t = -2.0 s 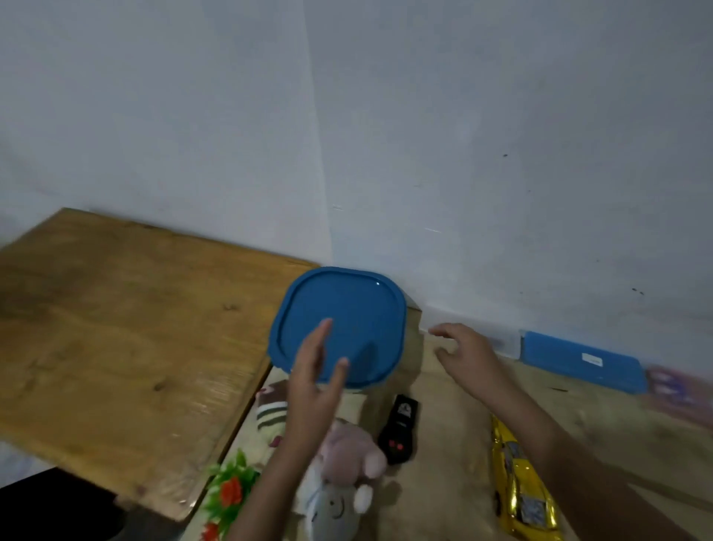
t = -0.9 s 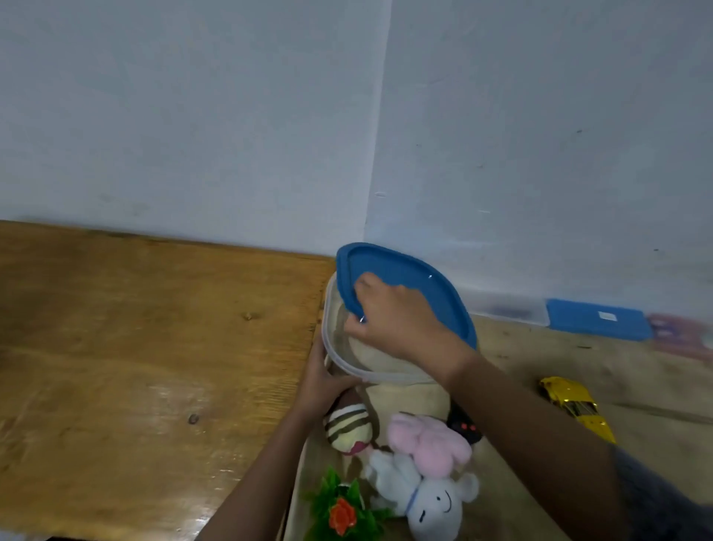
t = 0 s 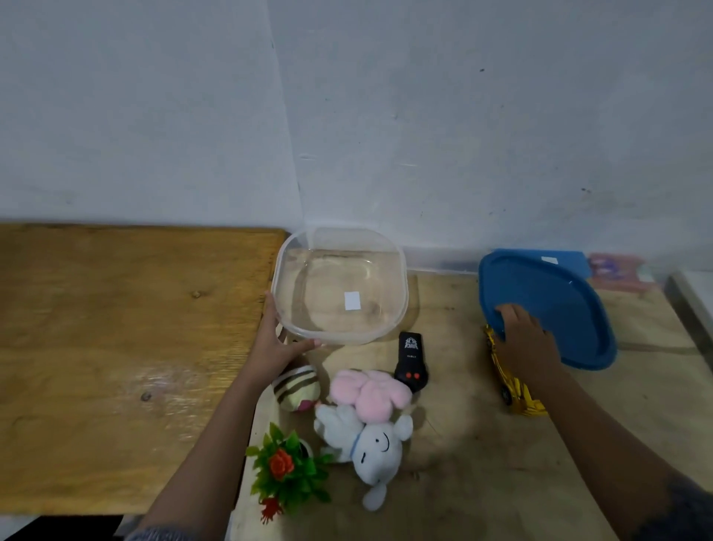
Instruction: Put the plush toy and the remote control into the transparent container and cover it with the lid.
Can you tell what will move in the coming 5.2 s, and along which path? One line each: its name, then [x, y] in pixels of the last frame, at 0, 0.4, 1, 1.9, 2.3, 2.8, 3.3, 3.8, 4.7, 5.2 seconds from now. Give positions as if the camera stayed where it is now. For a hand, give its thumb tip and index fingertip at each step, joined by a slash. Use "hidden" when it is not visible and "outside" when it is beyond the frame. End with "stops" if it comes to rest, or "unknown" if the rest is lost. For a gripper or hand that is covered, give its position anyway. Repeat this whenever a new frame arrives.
brown striped plush toy: [296, 386] [296, 386] [291, 383] [316, 299] [310, 293] [308, 297] [309, 306] stops
white and pink plush toys: [367, 425] [367, 425] [360, 422] [352, 295] [353, 299] [353, 296] [358, 302] stops
small potted artificial flower: [287, 471] [287, 471] [287, 471] [287, 471] [287, 471] [287, 471] [287, 471] [299, 457] [324, 242] [334, 252]
black remote control: [411, 360] [411, 360] [411, 360] [411, 360] [411, 360] [411, 360] [411, 360] [424, 381] [421, 265] [382, 249]
left hand: [320, 342]/[270, 288] [312, 346]/[277, 305] [307, 385]/[286, 348] [311, 305]/[315, 268] [315, 302]/[310, 273] [310, 310]/[316, 279] [222, 427]/[234, 392] [335, 490]/[275, 431] [326, 276]/[301, 236] [329, 273]/[311, 248]
right hand: [497, 333]/[498, 314] [401, 367]/[403, 324] [361, 457]/[340, 392] [341, 302]/[356, 266] [338, 304]/[355, 271] [345, 306]/[356, 277] [437, 365]/[410, 358] [437, 389]/[410, 361] [397, 277]/[424, 257] [380, 256]/[390, 244]

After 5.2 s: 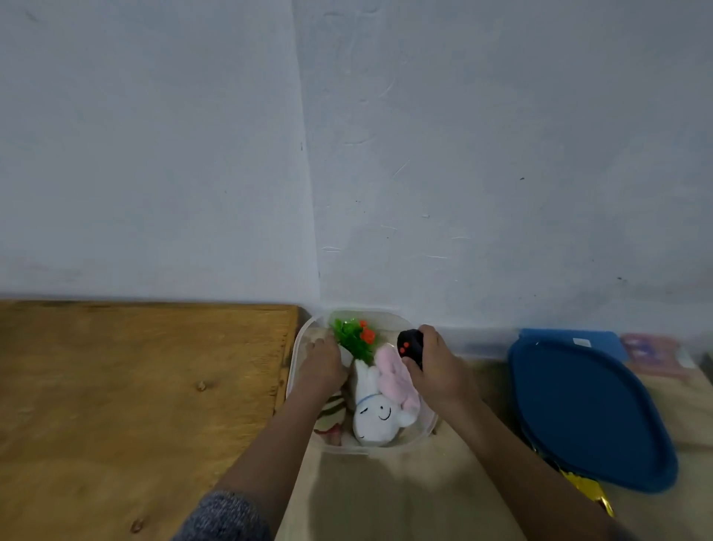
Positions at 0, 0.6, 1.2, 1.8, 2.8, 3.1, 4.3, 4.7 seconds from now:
blue container lid: [592, 413] [592, 413] [592, 413] [592, 413] [592, 413] [580, 409] [372, 362] [352, 367]
black remote control: [411, 347] [392, 341] [392, 337] [382, 343] [437, 373] [437, 373] hidden hidden
left hand: [348, 362]/[328, 332] [347, 357]/[333, 309] [351, 353]/[333, 321] [344, 357]/[335, 322] [419, 335]/[410, 309] [524, 388]/[501, 363] [309, 379]/[300, 354] [292, 366]/[277, 342]
right hand: [407, 351]/[416, 335] [397, 348]/[402, 331] [392, 359]/[407, 331] [360, 355]/[389, 328] [491, 363]/[491, 334] [652, 415]/[657, 392] [440, 354]/[444, 331] [413, 353]/[421, 330]

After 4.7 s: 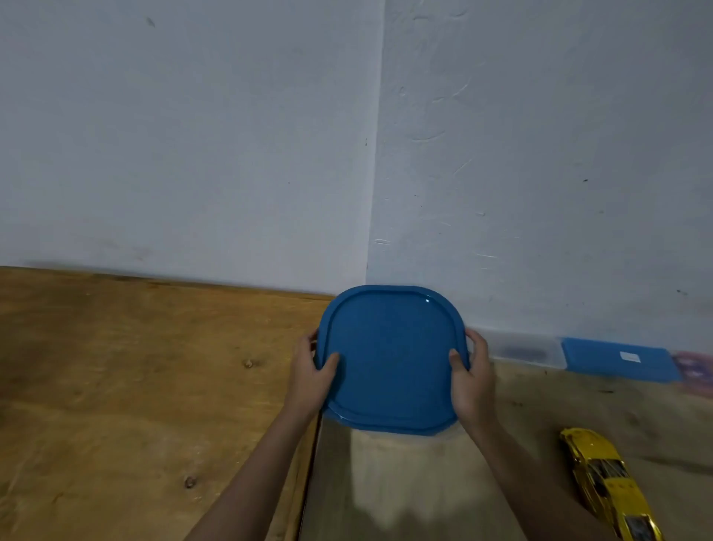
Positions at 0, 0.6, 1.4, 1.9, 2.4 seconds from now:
blue container lid: [392, 358] [406, 368] stops
left hand: [338, 350]/[325, 327] [353, 332]/[344, 308] [353, 329]/[350, 311] [363, 342]/[350, 314] [385, 366]/[359, 333]
right hand: [456, 349]/[464, 327] [468, 359]/[472, 341] [460, 357]/[461, 361] [456, 366]/[462, 328] [435, 374]/[458, 348]

